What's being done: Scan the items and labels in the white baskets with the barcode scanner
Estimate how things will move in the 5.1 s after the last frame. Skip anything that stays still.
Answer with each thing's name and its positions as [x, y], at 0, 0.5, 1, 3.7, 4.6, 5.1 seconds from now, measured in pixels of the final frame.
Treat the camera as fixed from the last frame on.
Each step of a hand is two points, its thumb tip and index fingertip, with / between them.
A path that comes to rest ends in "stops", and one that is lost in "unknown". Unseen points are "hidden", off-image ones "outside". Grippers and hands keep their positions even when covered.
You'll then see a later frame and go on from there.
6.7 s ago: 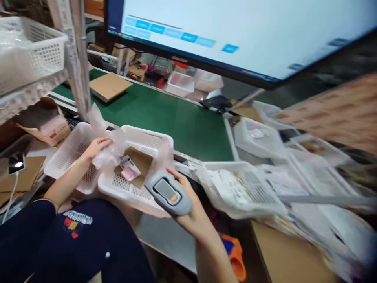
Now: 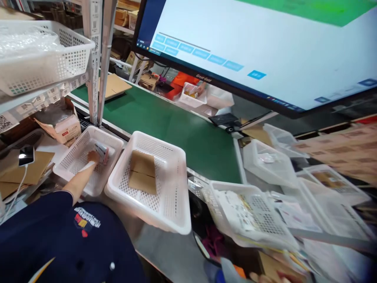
gray barcode scanner: [231, 273] [186, 209] [177, 204] [154, 198] [157, 175] [167, 189]
white barcode label: hidden [104, 146] [139, 170] [138, 175] stops
blue-gray packaged item: [101, 147] [101, 147] [101, 147] [99, 159] [131, 156] [138, 177]

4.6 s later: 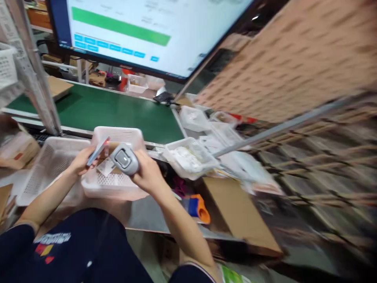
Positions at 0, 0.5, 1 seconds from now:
gray barcode scanner: [124, 159] [142, 168] [147, 170]
blue-gray packaged item: [97, 153] [110, 168] [110, 168]
left hand: [100, 145]/[101, 152] [81, 154]/[74, 156] unknown
right hand: [129, 170]/[125, 157] [146, 181]/[144, 168] [147, 178]/[144, 173]

